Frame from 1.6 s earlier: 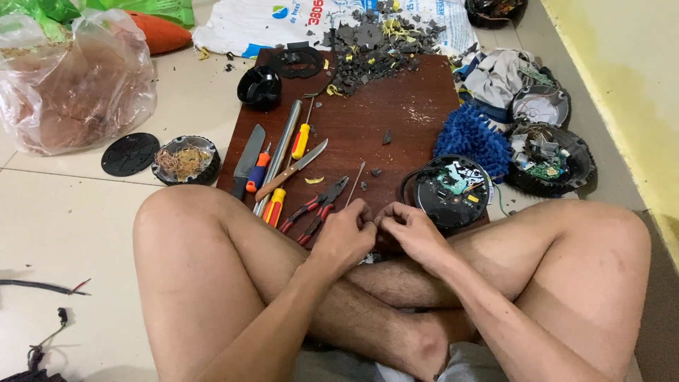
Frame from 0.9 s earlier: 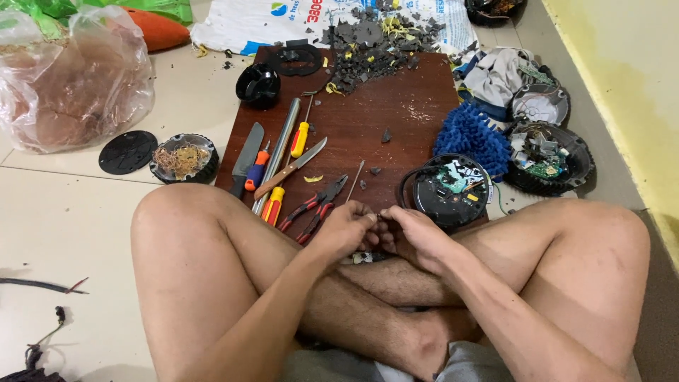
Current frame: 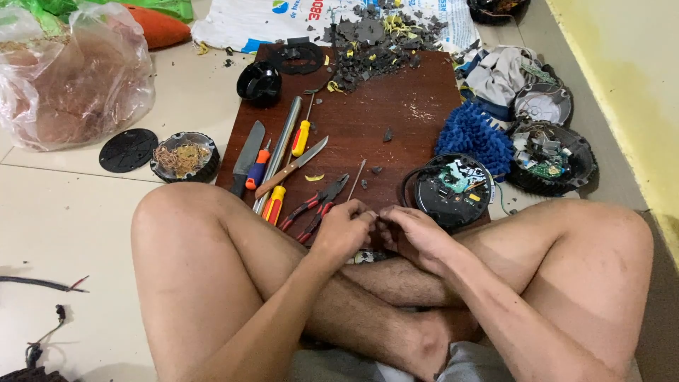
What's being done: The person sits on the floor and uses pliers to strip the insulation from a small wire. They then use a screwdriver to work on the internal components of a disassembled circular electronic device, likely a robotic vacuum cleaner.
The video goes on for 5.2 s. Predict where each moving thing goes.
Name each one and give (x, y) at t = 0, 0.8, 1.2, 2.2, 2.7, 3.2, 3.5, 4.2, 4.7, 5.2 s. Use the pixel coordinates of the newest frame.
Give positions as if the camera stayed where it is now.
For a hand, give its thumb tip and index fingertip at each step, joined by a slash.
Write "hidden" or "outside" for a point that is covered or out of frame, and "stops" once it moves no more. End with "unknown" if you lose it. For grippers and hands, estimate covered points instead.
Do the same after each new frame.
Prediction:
left hand: (373, 215)/(376, 215) (367, 213)/(370, 214) (367, 216)/(368, 218) (374, 219)/(373, 217) (371, 214)/(373, 212) (283, 160)/(292, 166) (209, 127)/(212, 129) (200, 132)/(207, 135) (375, 231)/(377, 220) (251, 151)/(263, 146)

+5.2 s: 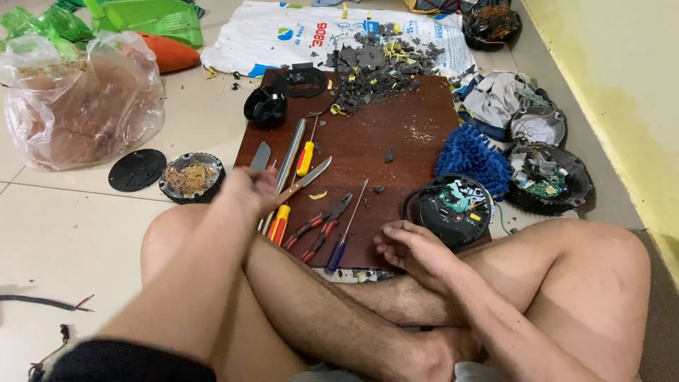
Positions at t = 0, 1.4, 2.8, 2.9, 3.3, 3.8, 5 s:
blue-handled screwdriver: (348, 228) (372, 255) (396, 253) (400, 253) (402, 244) (386, 238) (381, 245)
round black device with green circuit board and cable: (454, 210) (432, 220) stops
left hand: (261, 173)/(272, 169) (368, 265)/(377, 258) (394, 261)/(406, 258) (400, 259)/(409, 248) (404, 254)/(412, 246) (383, 254)/(387, 251) (379, 251)/(381, 247)
right hand: (383, 229)/(381, 229) (429, 171)/(437, 178) (436, 178)/(442, 184) (437, 178)/(440, 185) (436, 177)/(446, 180) (433, 178)/(441, 181) (411, 174)/(425, 182)

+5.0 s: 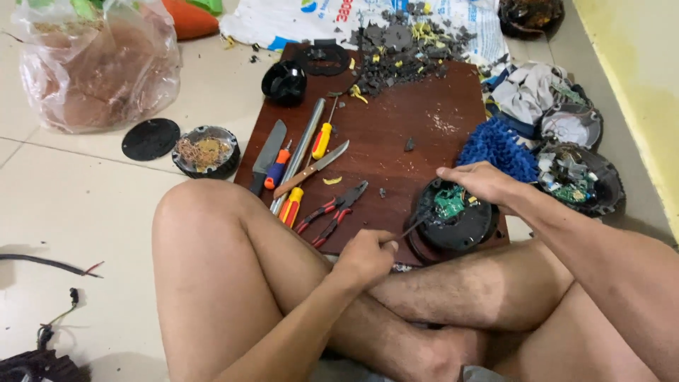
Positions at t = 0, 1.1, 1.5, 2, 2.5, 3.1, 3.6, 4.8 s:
blue-handled screwdriver: (401, 238) (399, 222) (407, 225) (378, 223) (386, 217) (408, 247) (420, 249) (402, 243)
left hand: (393, 241)/(395, 237) (386, 227)/(393, 226) (398, 255)/(393, 249) (366, 231)/(380, 226) (374, 220)/(375, 229) (407, 254)/(406, 239) (413, 274)/(419, 251) (390, 247)/(395, 248)
right hand: (434, 165)/(447, 173) (433, 170)/(445, 177) (422, 176)/(438, 179) (426, 175)/(439, 180) (422, 174)/(434, 182) (426, 174)/(433, 179) (434, 174)/(439, 178) (437, 172)/(439, 173)

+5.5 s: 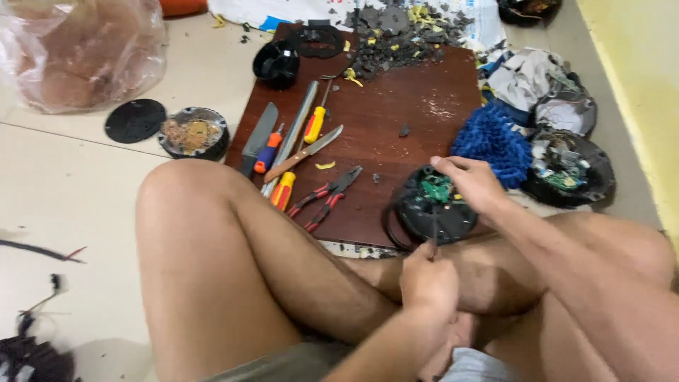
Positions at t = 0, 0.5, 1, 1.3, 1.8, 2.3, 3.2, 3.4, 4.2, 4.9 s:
blue-handled screwdriver: (435, 240) (435, 243) (416, 228) (360, 185) (382, 175) stops
red and black pliers: (333, 192) (333, 192) (333, 192) (333, 192) (339, 188) (386, 185) (404, 209) (426, 225) (400, 194) (379, 205)
round black device with green circuit board and cable: (438, 204) (436, 204) (431, 200) (435, 195) (436, 193) (436, 191) (434, 193) (436, 191) (430, 190) (441, 192)
left hand: (435, 268)/(445, 241) (432, 263)/(428, 234) (416, 240)/(421, 231) (352, 209)/(347, 197) (317, 197)/(307, 192) (359, 198)/(359, 177) (420, 216)/(402, 216) (429, 214)/(427, 226) (378, 226)/(380, 219) (357, 222)/(349, 206)
right hand: (430, 160)/(432, 163) (445, 157)/(446, 164) (451, 156)/(457, 161) (456, 153)/(461, 158) (458, 153)/(461, 159) (449, 146)/(453, 154) (452, 149)/(452, 154) (464, 150)/(461, 158) (435, 193)/(439, 158) (514, 144)/(526, 150)

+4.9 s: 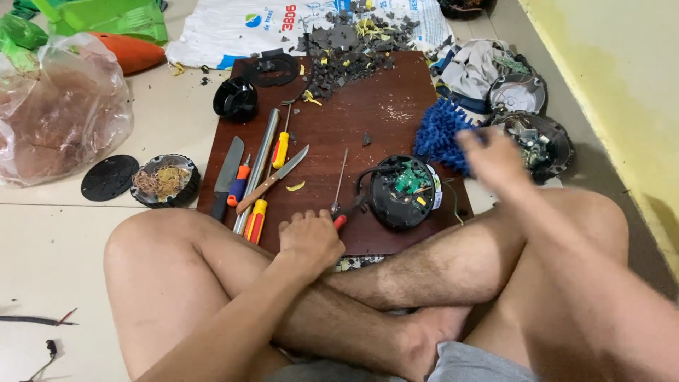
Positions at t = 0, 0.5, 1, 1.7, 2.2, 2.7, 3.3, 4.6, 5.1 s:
blue-handled screwdriver: (337, 195) (337, 195) (338, 229) (348, 230) (346, 232) (369, 238) (360, 232) (357, 243) (374, 225)
red and black pliers: (344, 216) (282, 201) stops
round black device with green circuit board and cable: (404, 192) (406, 205) (402, 208) (402, 204) (401, 206) (401, 199) (408, 201) (416, 204) (413, 201)
left hand: (325, 237)/(318, 222) (337, 215)/(315, 201) (330, 244)/(334, 235) (329, 236)/(337, 240) (328, 240)/(338, 241) (374, 263)/(375, 260) (354, 251)/(357, 252) (348, 257)/(359, 254) (360, 251)/(362, 249)
right hand: (459, 136)/(475, 138) (400, 167)/(402, 164) (381, 169)/(387, 170) (381, 170)/(383, 168) (381, 167)/(385, 166) (388, 165)/(391, 164) (402, 160)/(413, 163) (399, 165)/(404, 165) (391, 165)/(393, 164)

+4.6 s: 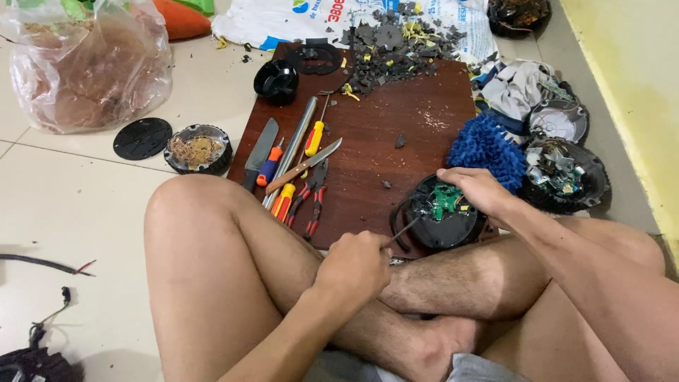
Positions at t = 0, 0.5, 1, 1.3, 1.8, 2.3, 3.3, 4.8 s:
blue-handled screwdriver: (390, 241) (407, 226) (411, 236) (381, 221) (399, 243) (409, 237) (399, 238) (373, 220)
round black device with green circuit board and cable: (446, 212) (445, 208) (453, 208) (438, 215) (436, 210) (450, 210) (431, 209) (454, 199)
left hand: (381, 252)/(389, 251) (391, 249)/(391, 248) (398, 258)/(404, 248) (366, 224)/(373, 221) (394, 261)/(398, 265) (402, 255)/(407, 249) (395, 257)/(401, 259) (371, 227)/(371, 224)
right hand: (438, 171)/(441, 172) (432, 169)/(431, 169) (452, 168)/(451, 168) (425, 175)/(417, 179) (416, 173)/(414, 175) (446, 170)/(445, 171) (421, 168)/(426, 170) (428, 208)/(422, 205)

